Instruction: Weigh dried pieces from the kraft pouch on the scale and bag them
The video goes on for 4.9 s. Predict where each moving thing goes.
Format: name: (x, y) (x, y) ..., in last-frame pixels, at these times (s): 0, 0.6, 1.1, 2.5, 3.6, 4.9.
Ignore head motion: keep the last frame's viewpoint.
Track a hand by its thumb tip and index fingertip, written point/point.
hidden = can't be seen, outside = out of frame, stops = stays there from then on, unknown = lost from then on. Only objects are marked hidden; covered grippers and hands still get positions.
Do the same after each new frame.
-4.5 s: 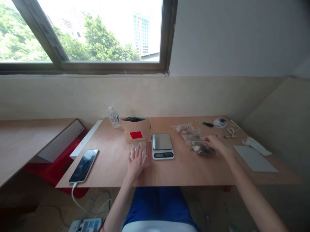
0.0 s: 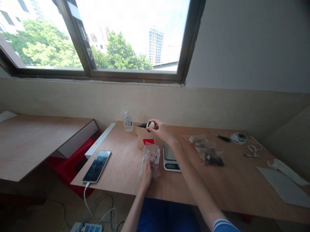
clear zip bag: (151, 155) (151, 155) (151, 155) (155, 158) (157, 156) (166, 162)
left hand: (149, 159)/(152, 154) (149, 159)/(151, 154) (149, 159)/(151, 154) (154, 162)/(155, 160) (151, 160)/(152, 160) (156, 153)/(159, 155)
right hand: (147, 128)/(148, 123) (147, 125)/(148, 120) (148, 128)/(147, 124) (156, 167)/(157, 165) (154, 125)/(151, 125) (165, 160)/(165, 155)

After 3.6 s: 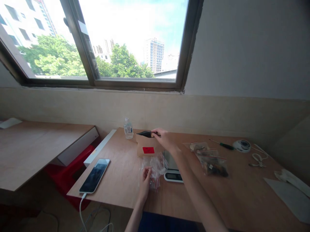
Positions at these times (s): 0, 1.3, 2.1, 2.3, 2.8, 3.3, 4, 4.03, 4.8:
clear zip bag: (156, 166) (165, 172) (150, 173) stops
clear zip bag: (216, 167) (216, 167) (216, 167) (216, 167) (214, 166) (175, 169) (158, 174) (158, 175) (158, 178)
left hand: (151, 170)/(152, 169) (156, 162)/(159, 164) (143, 155)/(141, 156) (144, 159)/(143, 156) (158, 174)/(156, 165) (180, 175)/(184, 178) (158, 171)/(162, 175) (158, 171)/(162, 175) (158, 178)/(159, 187)
right hand: (153, 133)/(150, 132) (165, 169)/(165, 164) (174, 177)/(171, 174) (204, 163)/(199, 160) (214, 158)/(213, 158) (181, 167)/(179, 170) (160, 173)/(159, 178) (160, 173)/(160, 178) (169, 160)/(168, 161)

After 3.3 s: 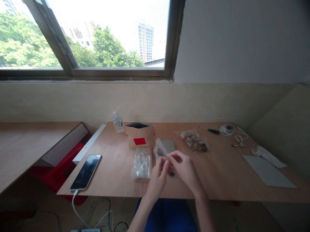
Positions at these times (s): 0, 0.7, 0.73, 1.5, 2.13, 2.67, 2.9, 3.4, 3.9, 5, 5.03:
clear zip bag: (164, 158) (145, 166) (145, 166) (143, 170) (140, 171) (155, 163) (151, 168) (138, 166) (141, 162) stops
dark curled dried pieces: hidden hidden hidden hidden hidden (157, 159) (153, 167) (145, 161) stops
left hand: (169, 163)/(172, 165) (148, 161)/(152, 164) (148, 162)/(152, 165) (147, 168)/(148, 176) (146, 166)/(148, 175) (143, 168)/(149, 178) (152, 175)/(148, 160) (148, 166)/(144, 157) (148, 167)/(139, 156) stops
right hand: (169, 155)/(168, 158) (149, 164)/(149, 168) (149, 163)/(149, 167) (157, 150)/(156, 151) (149, 168)/(149, 174) (171, 145)/(171, 148) (161, 148)/(160, 150) (147, 166)/(139, 160) unknown

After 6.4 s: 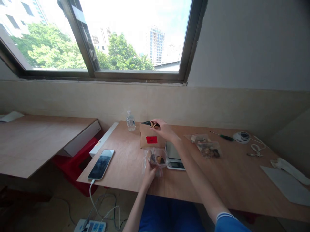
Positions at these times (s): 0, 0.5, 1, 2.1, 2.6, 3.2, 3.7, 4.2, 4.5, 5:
round brown dried slice: (160, 160) (159, 159) (160, 159) (159, 159) (160, 159) (156, 159) (162, 149) (155, 121) hidden hidden
right hand: (151, 128)/(150, 122) (152, 126)/(151, 120) (151, 124)/(151, 123) (144, 126)/(142, 124) (157, 138)/(152, 141) (159, 164)/(154, 159) (162, 152)/(160, 148) (153, 124)/(151, 120) (157, 127)/(153, 126) (155, 155)/(152, 154)

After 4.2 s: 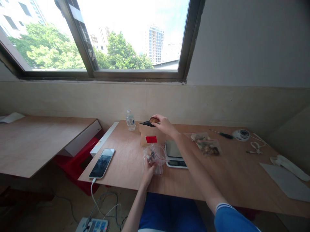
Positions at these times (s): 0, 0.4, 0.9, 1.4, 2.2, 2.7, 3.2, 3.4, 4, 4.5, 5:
small tan dried piece: hidden hidden hidden hidden (160, 150) (160, 151) (161, 152) (162, 149) (155, 118) hidden hidden
left hand: (157, 162)/(152, 154) (157, 162)/(152, 153) (156, 162)/(145, 151) unknown
right hand: (152, 123)/(151, 119) (157, 126)/(152, 125) (155, 154)/(152, 152) (153, 156)/(152, 149) (158, 150)/(162, 148) (158, 150)/(162, 149) (160, 155)/(159, 152) (162, 148)/(161, 144) (156, 116)/(155, 113) (155, 125)/(152, 123) (161, 145)/(158, 148)

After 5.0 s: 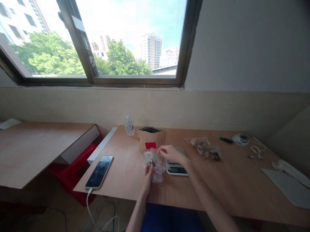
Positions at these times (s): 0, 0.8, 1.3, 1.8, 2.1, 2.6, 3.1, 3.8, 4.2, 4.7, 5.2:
clear zip bag: (155, 161) (155, 162) (156, 162) (166, 162) (171, 167) (165, 173) (160, 164) (154, 167) stops
clear zip bag of dark dried pieces: (210, 153) (210, 153) (210, 153) (210, 153) (210, 153) (210, 153) (210, 153) (211, 156) (183, 173) (170, 169) (172, 170)
small tan dried piece: hidden (162, 153) (156, 126) hidden hidden hidden hidden hidden hidden hidden hidden
left hand: (152, 167)/(151, 161) (153, 166)/(156, 165) (154, 166)/(156, 163) (165, 166)/(166, 162) (163, 156)/(168, 157) (157, 156)/(159, 157) (157, 163)/(154, 158) (155, 168)/(155, 160) (172, 166)/(174, 164) (169, 165)/(169, 164) (171, 168)/(171, 172)
right hand: (161, 152)/(157, 155) (161, 158)/(160, 154) (162, 134)/(164, 126) (170, 155)/(170, 153) (176, 156)/(173, 156) (173, 158)/(170, 159) (185, 155)/(184, 154) (215, 158)/(213, 155) (194, 165)/(189, 164) (173, 168)/(170, 166) (174, 169)/(171, 170)

